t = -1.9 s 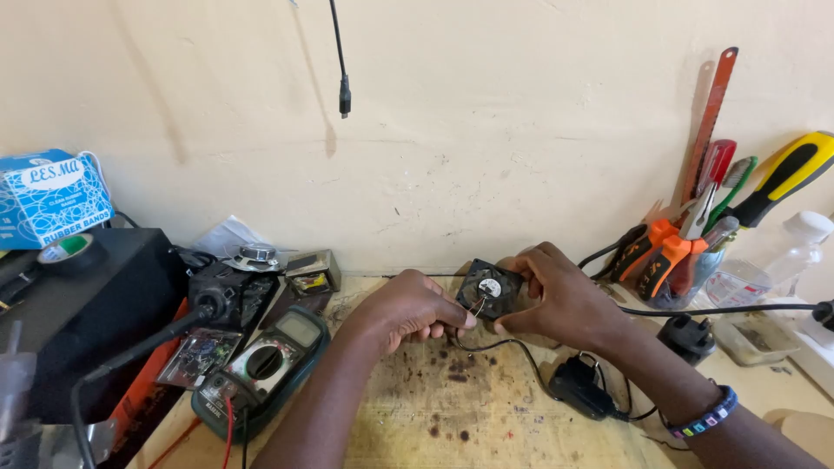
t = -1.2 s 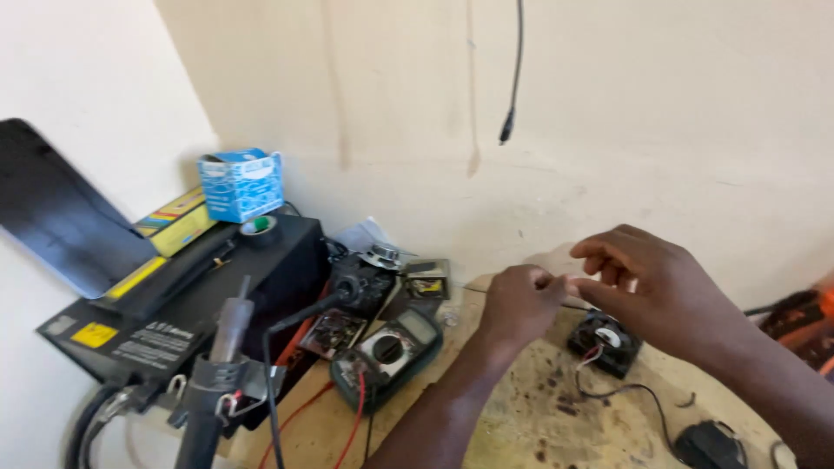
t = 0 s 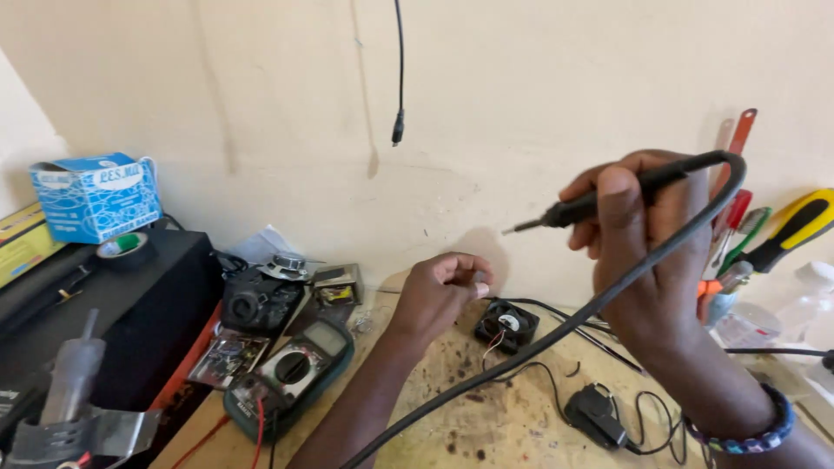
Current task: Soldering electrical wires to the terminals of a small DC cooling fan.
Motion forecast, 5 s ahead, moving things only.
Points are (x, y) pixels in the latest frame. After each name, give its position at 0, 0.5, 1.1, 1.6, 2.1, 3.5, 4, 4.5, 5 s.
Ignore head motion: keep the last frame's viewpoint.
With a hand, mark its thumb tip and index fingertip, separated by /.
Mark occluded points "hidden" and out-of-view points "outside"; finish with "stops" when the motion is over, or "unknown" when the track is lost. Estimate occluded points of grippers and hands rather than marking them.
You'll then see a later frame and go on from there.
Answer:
black soldering iron: (597, 201) (594, 264) (578, 263) (576, 269) stops
left hand: (484, 288)/(492, 274) (473, 283)/(469, 275) stops
right hand: (619, 173)/(613, 180) (571, 257)/(594, 255) (560, 252)/(582, 248) (553, 258)/(574, 254) (559, 255)/(579, 252) (553, 258)/(574, 254) stops

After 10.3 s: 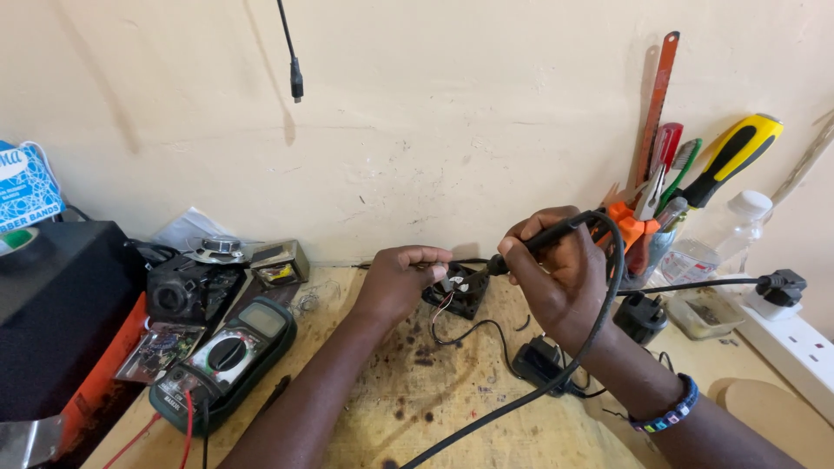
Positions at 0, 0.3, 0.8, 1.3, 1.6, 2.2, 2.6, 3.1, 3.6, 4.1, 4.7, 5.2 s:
black soldering iron: (537, 242) (533, 243) (534, 243) (535, 243) (534, 242) (536, 241) (534, 242) (537, 241) (532, 245) (529, 246) (524, 251) (523, 252)
left hand: (437, 269)/(448, 255) (438, 269)/(448, 256) (440, 270)/(448, 255) (439, 269)/(449, 255) (439, 268)/(449, 256) (442, 267)/(448, 256) (440, 263)/(447, 254) (438, 263)/(442, 254) (433, 259)/(437, 251) (425, 253)/(429, 247) stops

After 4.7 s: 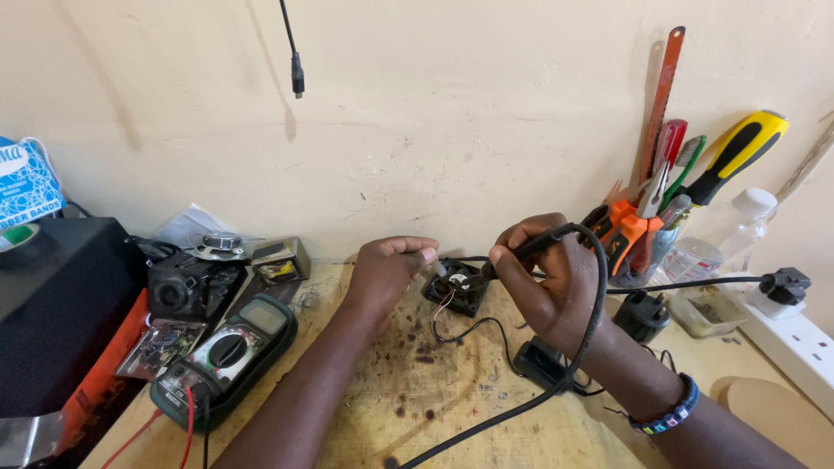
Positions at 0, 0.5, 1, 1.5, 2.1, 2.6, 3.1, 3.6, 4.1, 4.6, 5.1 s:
black soldering iron: (528, 249) (527, 249) (527, 251) (526, 250) (530, 246) (530, 245) (545, 240) (541, 241) (534, 244) stops
right hand: (503, 245)/(520, 239) (505, 247)/(520, 241) (506, 247)/(519, 242) (503, 247)/(516, 241) (506, 246)/(523, 240) (506, 243)/(523, 239) (519, 235)/(537, 232) (518, 236)/(534, 234) (511, 240)/(526, 237) stops

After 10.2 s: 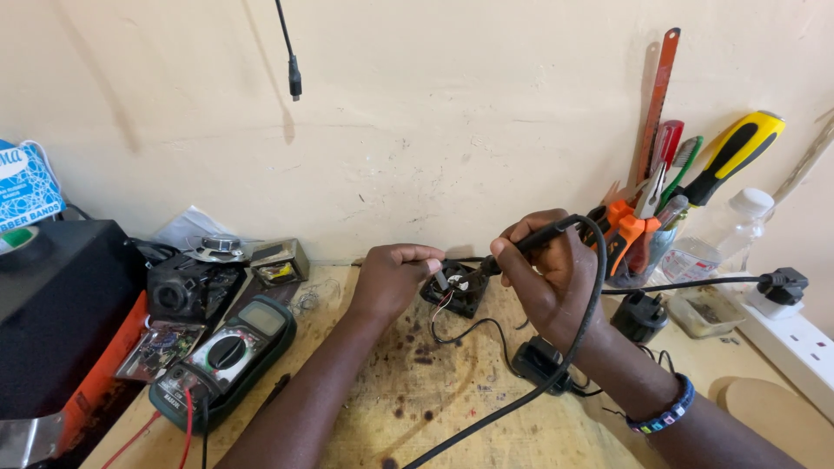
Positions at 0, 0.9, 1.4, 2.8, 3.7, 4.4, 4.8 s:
black soldering iron: (528, 242) (532, 241) (528, 243) (520, 246) (545, 236) (562, 237) (557, 234)
short translucent glue stick: (440, 279) (440, 277) (434, 272) (420, 269) (410, 281) (394, 311) hidden
left hand: (433, 261)/(443, 254) (437, 260)/(443, 250) (422, 250)/(432, 242) (417, 245)/(426, 236) (413, 262)/(425, 255) (453, 278)/(460, 279) (464, 282)/(462, 282)
right hand: (504, 241)/(520, 238) (508, 237)/(524, 235) (504, 241)/(520, 238) (495, 244)/(515, 237) (517, 226)/(536, 223) (542, 221)/(557, 225) (537, 223)/(552, 224)

